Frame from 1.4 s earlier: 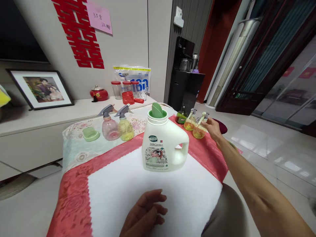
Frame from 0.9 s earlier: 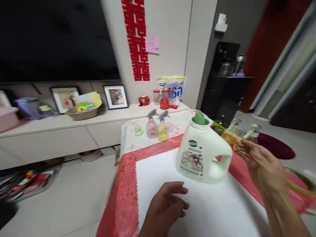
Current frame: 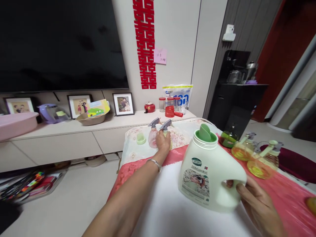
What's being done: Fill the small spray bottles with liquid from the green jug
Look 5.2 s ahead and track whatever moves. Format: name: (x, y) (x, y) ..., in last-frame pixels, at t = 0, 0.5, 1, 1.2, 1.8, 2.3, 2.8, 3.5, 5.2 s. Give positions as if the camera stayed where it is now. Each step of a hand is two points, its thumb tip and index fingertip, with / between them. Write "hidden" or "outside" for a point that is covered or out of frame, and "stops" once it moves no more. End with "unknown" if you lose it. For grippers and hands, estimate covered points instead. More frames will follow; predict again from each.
pale green detergent jug: (209, 172) (209, 172) (209, 172) (209, 172) (209, 172) (209, 172) (209, 172) (209, 172) (238, 192)
yellow-green spray bottle body: (167, 140) (158, 162) outside outside (175, 229) outside (186, 218) outside (167, 197)
grey trigger spray head with tube: (166, 125) (156, 132) (159, 185) (160, 186) (144, 192) (150, 188) (131, 173) (142, 174) (143, 177)
left hand: (168, 132)/(166, 130) (158, 142)/(156, 138) (168, 214)/(167, 191) (159, 216)/(168, 192) (162, 209)/(154, 191) (161, 218)/(157, 189) (136, 177)/(131, 175) (153, 169)/(151, 175) (173, 217)/(158, 187)
right hand: (235, 185)/(229, 178) (263, 194)/(261, 170) outside/(173, 192) outside/(170, 201) outside/(176, 193) outside/(166, 205) outside/(186, 193) outside/(206, 203) (266, 200)/(267, 188)

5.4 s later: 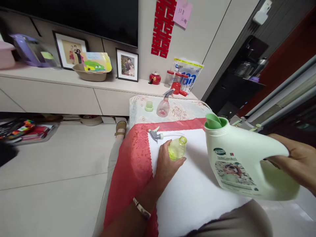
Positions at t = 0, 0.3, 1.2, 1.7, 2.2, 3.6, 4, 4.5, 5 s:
pale green detergent jug: (241, 161) (249, 165) (245, 158) (245, 156) (247, 152) (246, 147) stops
right hand: (265, 154)/(259, 146) (271, 158)/(260, 148) (267, 152)/(248, 141) (266, 150)/(247, 136) (267, 147)/(246, 131) (271, 140)/(247, 127) stops

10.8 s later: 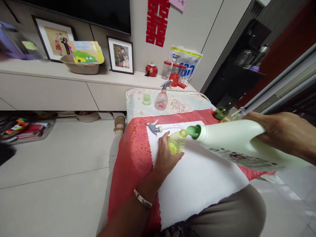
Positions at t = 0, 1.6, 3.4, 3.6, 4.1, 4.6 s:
pale green detergent jug: (239, 144) (218, 132) (228, 133) stops
yellow-green spray bottle body: (176, 142) (170, 143) (178, 143) (177, 143) (176, 143) (178, 136)
grey trigger spray head with tube: (154, 128) (158, 128) (267, 122) (255, 113) (201, 117) (187, 124)
left hand: (181, 153)/(169, 132) (157, 132)/(160, 126) (183, 157)/(178, 150) (175, 153)/(171, 146) (174, 145)/(172, 135) (185, 139)/(181, 127)
right hand: (259, 135)/(242, 125) (235, 138)/(241, 126) (272, 124)/(272, 107) (258, 118)/(254, 104) (207, 120)/(201, 111) (194, 125)/(187, 118)

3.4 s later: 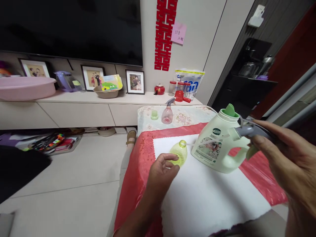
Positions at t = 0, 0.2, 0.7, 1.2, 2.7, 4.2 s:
grey trigger spray head with tube: (251, 132) (238, 124) (195, 130) (186, 136) (187, 141) (181, 140)
left hand: (181, 166)/(177, 160) (175, 163)/(172, 157) (175, 155)/(173, 146) (185, 150)/(182, 139) (180, 144)/(182, 142) (177, 146)/(177, 142)
right hand: (254, 134)/(255, 119) (240, 129)/(238, 117) (200, 132)/(195, 124) (191, 137)/(185, 131) (198, 143)/(193, 137) (179, 148)/(180, 140)

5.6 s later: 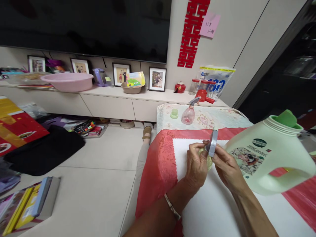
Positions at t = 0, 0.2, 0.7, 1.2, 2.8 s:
yellow-green spray bottle body: (208, 161) (209, 161) (209, 161) (208, 162) (211, 168)
grey trigger spray head with tube: (212, 144) (213, 143) (214, 144) (216, 146) (223, 159)
left hand: (206, 150)/(204, 146) (204, 150)/(203, 147) (204, 150)/(201, 145) (204, 150)/(201, 145) (193, 146)/(185, 140)
right hand: (211, 155)/(207, 145) (211, 155)/(207, 145) (210, 153)/(205, 146) (213, 153)/(206, 152) (216, 160)/(212, 152)

